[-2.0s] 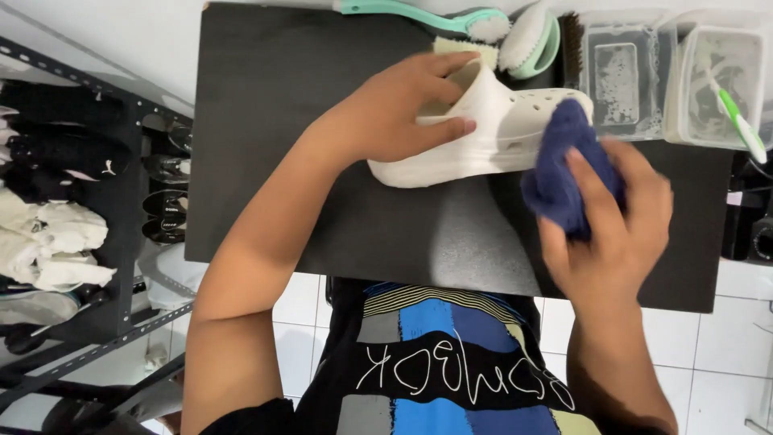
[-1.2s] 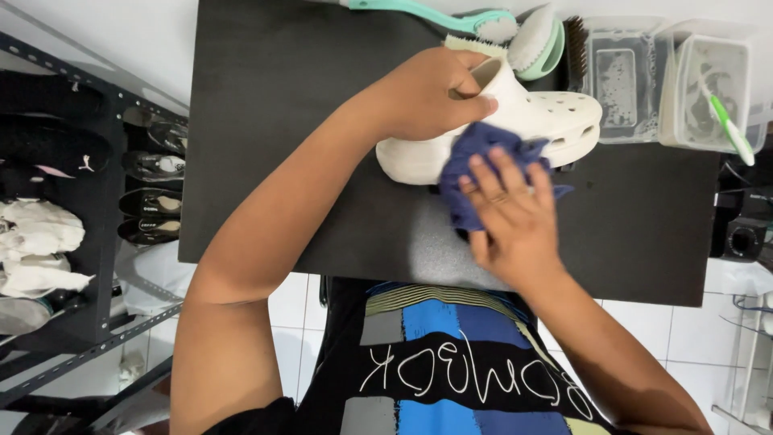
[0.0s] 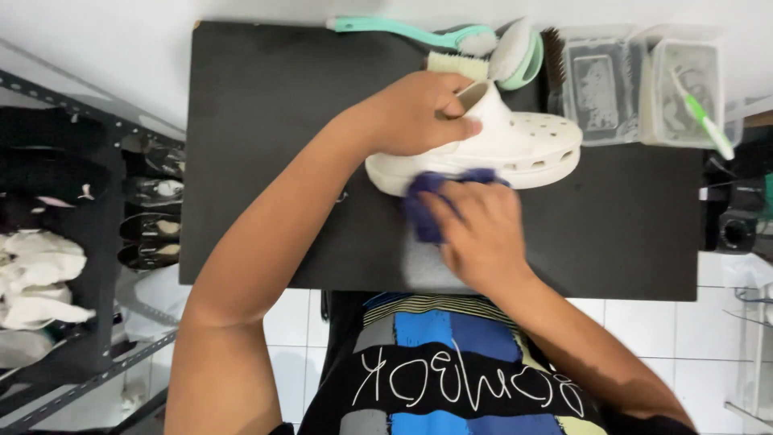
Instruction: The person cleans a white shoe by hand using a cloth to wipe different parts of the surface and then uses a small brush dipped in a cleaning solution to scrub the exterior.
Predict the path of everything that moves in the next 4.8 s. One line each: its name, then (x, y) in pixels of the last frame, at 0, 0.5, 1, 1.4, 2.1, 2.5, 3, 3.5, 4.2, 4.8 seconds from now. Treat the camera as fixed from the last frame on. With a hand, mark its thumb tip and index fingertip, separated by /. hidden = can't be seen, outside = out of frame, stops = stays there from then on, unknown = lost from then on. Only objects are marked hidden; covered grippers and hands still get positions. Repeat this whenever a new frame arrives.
white clog shoe: (481, 147) (476, 143) (464, 145) (473, 148) (466, 148) (472, 151) (466, 167) (463, 159) (467, 163) (470, 163)
dark blue cloth: (444, 199) (434, 190) (503, 154) (389, 187) (365, 199) (507, 173) (545, 149) (469, 196) (392, 257) (391, 248)
left hand: (481, 125)/(420, 127) (474, 122)/(415, 127) (473, 120)/(412, 125) (470, 130)/(409, 128) (466, 127)/(403, 126) (475, 132)/(466, 145) (468, 128)/(407, 135) (454, 139)/(407, 159) (456, 140)/(413, 168) (461, 139)/(417, 169)
right hand: (450, 221)/(428, 194) (427, 227)/(434, 173) (491, 186)/(499, 135) (376, 207)/(354, 184) (363, 218)/(346, 202) (494, 201)/(508, 180) (546, 153)/(553, 132) (463, 228)/(456, 186) (395, 286)/(380, 253) (373, 279)/(378, 240)

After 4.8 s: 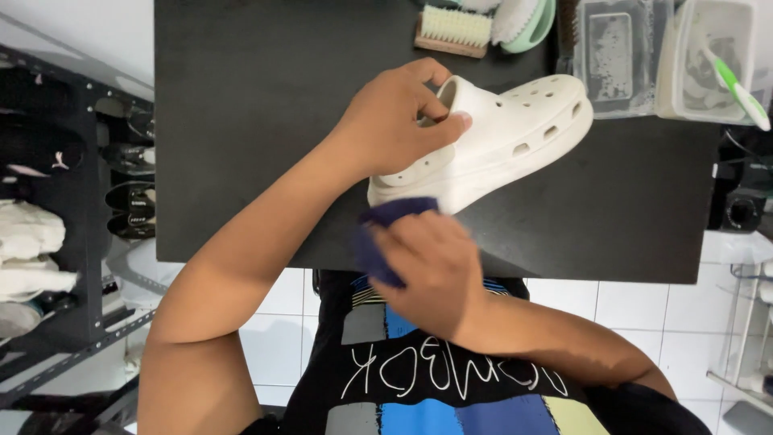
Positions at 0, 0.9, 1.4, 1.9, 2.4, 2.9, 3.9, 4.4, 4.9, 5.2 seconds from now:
dark blue cloth: (389, 237) (427, 222) (513, 222) (439, 198) (476, 210) (527, 192) (389, 271) (558, 147) (388, 246) (391, 291)
left hand: (469, 116)/(418, 150) (469, 115)/(429, 150) (468, 115)/(431, 149) (462, 113)/(427, 149) (466, 112)/(432, 147) (465, 112)/(430, 148) (476, 121)/(433, 151) (471, 121)/(430, 151) (472, 117)/(417, 146) (472, 128)/(463, 134)
right hand: (369, 269)/(374, 229) (408, 240)/(412, 212) (522, 227)/(526, 201) (426, 221)/(412, 190) (452, 241)/(440, 208) (546, 203)/(562, 143) (401, 300)/(351, 287) (513, 196)/(505, 148) (385, 286)/(346, 280) (400, 327)/(359, 311)

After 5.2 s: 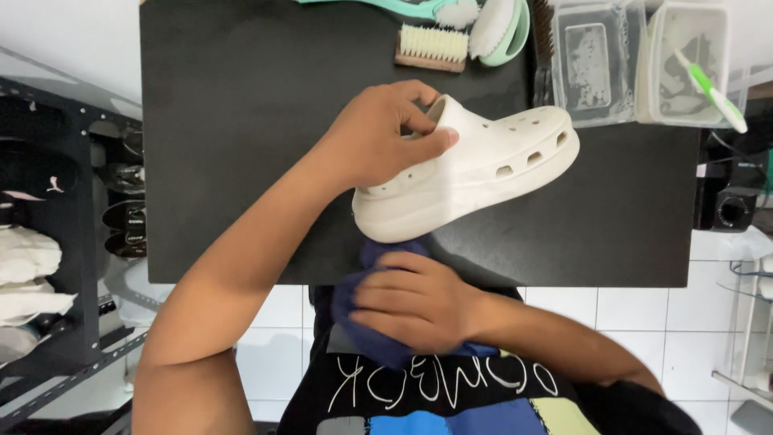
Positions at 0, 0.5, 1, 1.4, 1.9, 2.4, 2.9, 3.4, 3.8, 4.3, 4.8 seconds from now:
white clog shoe: (463, 164) (456, 164) (463, 162) (448, 169) (461, 158) (463, 157) (449, 166) (469, 166) (461, 155) (460, 143) (456, 156)
dark blue cloth: (380, 300) (504, 173) (375, 267) (508, 185) (394, 225) (483, 229) (525, 148) (413, 275) (557, 134) (392, 218) (574, 175)
left hand: (453, 139)/(445, 144) (452, 129)/(411, 161) (452, 128)/(399, 160) (454, 129)/(415, 159) (450, 126)/(402, 156) (452, 128)/(398, 150) (449, 123)/(400, 158) (455, 131)/(444, 151) (450, 114)/(437, 125) (446, 108)/(430, 131) (454, 119)/(438, 140)
right hand: (390, 335)/(349, 321) (478, 234)/(469, 176) (365, 294)/(340, 292) (475, 250)/(462, 185) (360, 259)/(341, 250) (486, 267)/(465, 242) (481, 201)/(468, 158) (412, 310)/(379, 281) (528, 156)/(519, 127) (366, 254)/(331, 241) (556, 191)/(566, 158)

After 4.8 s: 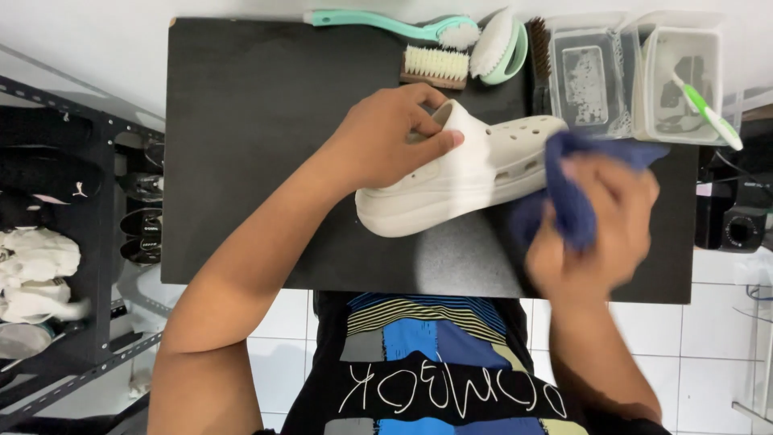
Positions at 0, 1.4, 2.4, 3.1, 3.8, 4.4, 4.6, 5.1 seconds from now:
white clog shoe: (461, 169) (465, 170) (468, 168) (466, 212) (466, 162) (470, 184) (508, 194) (510, 188)
dark blue cloth: (574, 187) (568, 197) (377, 256) (544, 198) (586, 215) (527, 214) (588, 189) (588, 187)
left hand: (459, 134)/(445, 154) (458, 127)/(435, 158) (459, 128)/(437, 152) (469, 206)/(489, 169) (454, 154)/(454, 114) (391, 179)/(428, 178) (455, 211)/(468, 178) (459, 175)/(479, 111)
right hand: (557, 202)/(566, 171) (533, 205)/(579, 184) (361, 294)/(339, 266) (525, 213)/(528, 197) (598, 207)/(593, 191) (530, 190)/(538, 158) (580, 163)/(565, 140) (616, 158)/(595, 149)

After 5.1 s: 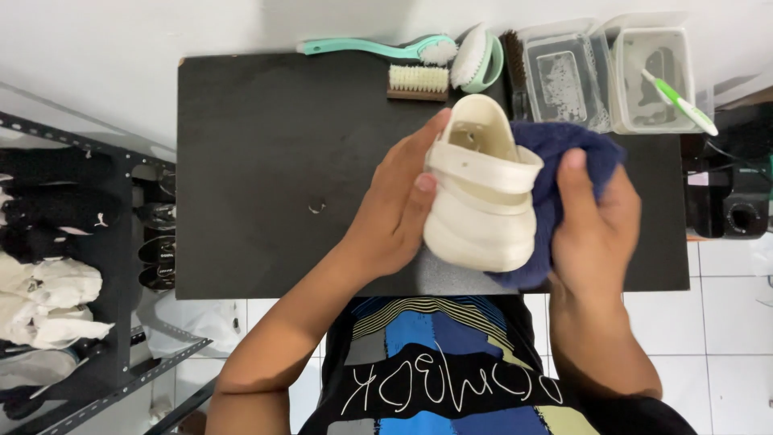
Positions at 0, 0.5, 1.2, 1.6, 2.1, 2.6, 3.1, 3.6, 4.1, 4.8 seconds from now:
white clog shoe: (481, 187) (478, 208) (418, 196) (379, 190) (407, 201) (446, 190) (453, 181) (450, 171) (408, 166) (411, 156)
dark blue cloth: (556, 181) (552, 184) (494, 215) (449, 191) (467, 190) (529, 209) (540, 174) (537, 178) (553, 185) (565, 195)
left hand: (428, 178)/(444, 119) (433, 213)/(449, 179) (361, 173)/(400, 172) (334, 169)/(378, 171) (336, 177)/(380, 164) (450, 245)/(404, 153) (425, 228)/(418, 117) (421, 212)/(419, 126) (413, 203)/(392, 129) (429, 192)/(387, 116)
right hand: (576, 152)/(559, 146) (556, 160)/(532, 150) (501, 193)/(500, 181) (445, 202)/(448, 174) (454, 186)/(458, 168) (551, 181)/(533, 181) (558, 143)/(542, 168) (544, 127)/(523, 136) (579, 164)/(574, 159) (601, 188)/(600, 175)

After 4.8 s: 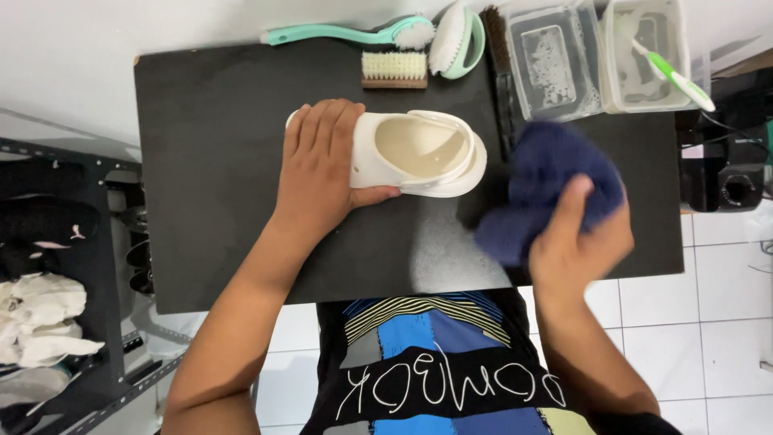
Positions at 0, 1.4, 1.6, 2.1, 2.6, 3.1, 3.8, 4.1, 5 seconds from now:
white clog shoe: (386, 152) (385, 155) (385, 156) (383, 155) (386, 156) (376, 151) (389, 162) (390, 156) (380, 178)
dark blue cloth: (550, 187) (519, 213) (498, 217) (491, 216) (494, 218) (493, 219) (493, 218) (525, 188) (467, 169)
left hand: (408, 189)/(358, 111) (400, 199)/(361, 109) (399, 200)/(361, 109) (454, 196)/(416, 109) (423, 173)/(389, 109) (469, 176)/(474, 145) (383, 176)/(407, 131) (374, 203)/(368, 115) (345, 195)/(375, 157)
right hand: (586, 180)/(586, 164) (529, 187)/(524, 196) (494, 196)/(492, 171) (485, 195)/(483, 174) (492, 198)/(490, 172) (492, 203)/(488, 175) (489, 201)/(490, 173) (527, 159)/(529, 154) (456, 175)/(443, 137)

